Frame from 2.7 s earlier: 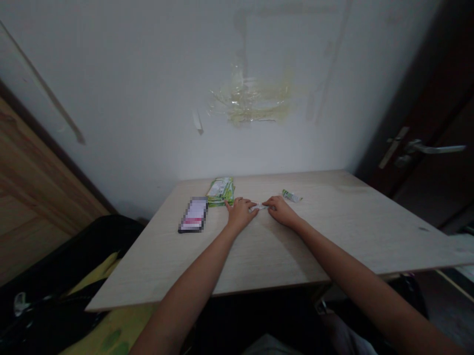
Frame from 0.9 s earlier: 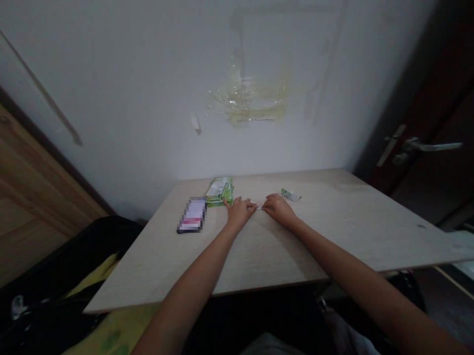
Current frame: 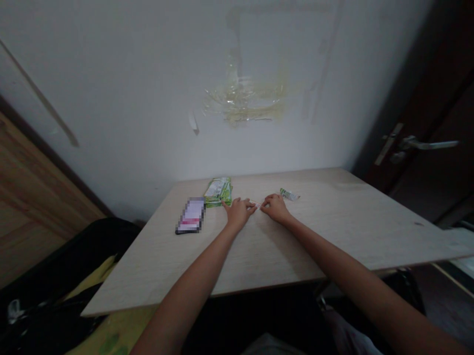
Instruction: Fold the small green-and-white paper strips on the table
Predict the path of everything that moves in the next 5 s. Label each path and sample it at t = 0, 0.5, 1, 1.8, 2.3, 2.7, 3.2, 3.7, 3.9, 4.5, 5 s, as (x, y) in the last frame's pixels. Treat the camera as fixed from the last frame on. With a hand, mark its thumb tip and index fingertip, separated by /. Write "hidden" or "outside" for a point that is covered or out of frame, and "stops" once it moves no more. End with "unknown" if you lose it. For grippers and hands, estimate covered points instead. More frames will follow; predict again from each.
left hand: (256, 207)/(256, 206) (257, 207)/(255, 207) (258, 208)/(254, 206) (258, 209)/(255, 206) (259, 207)/(255, 206) (258, 208)/(254, 206) (257, 208)/(254, 206) (257, 207)/(250, 201) (256, 208)/(251, 201) (255, 213)/(257, 197) (254, 210)/(254, 200)

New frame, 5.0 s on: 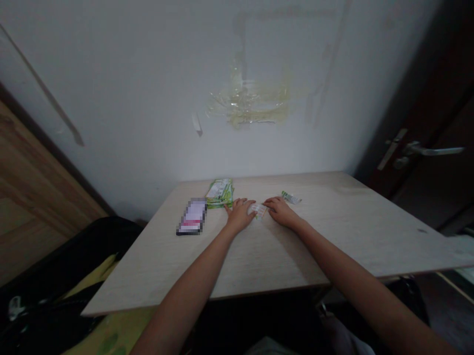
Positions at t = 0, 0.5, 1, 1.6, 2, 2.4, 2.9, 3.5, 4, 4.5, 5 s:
left hand: (255, 213)/(255, 203) (250, 208)/(250, 205) (250, 208)/(251, 209) (249, 207)/(250, 209) (251, 209)/(251, 210) (250, 209)/(250, 211) (250, 207)/(249, 208) (252, 207)/(248, 209) (253, 210)/(259, 207) stops

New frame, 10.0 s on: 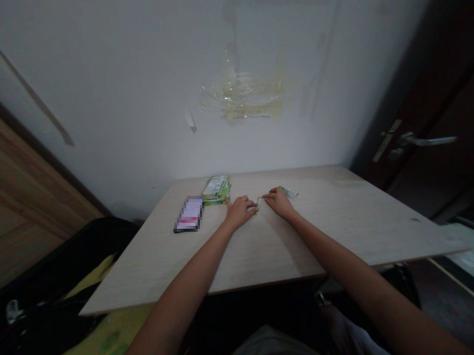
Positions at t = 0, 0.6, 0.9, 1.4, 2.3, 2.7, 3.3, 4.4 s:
right hand: (266, 198)/(263, 196) (261, 202)/(262, 200) (260, 203)/(262, 200) (260, 206)/(262, 200) (260, 213)/(261, 202) (262, 206)/(262, 202) (260, 211)/(262, 202) (264, 204)/(262, 202)

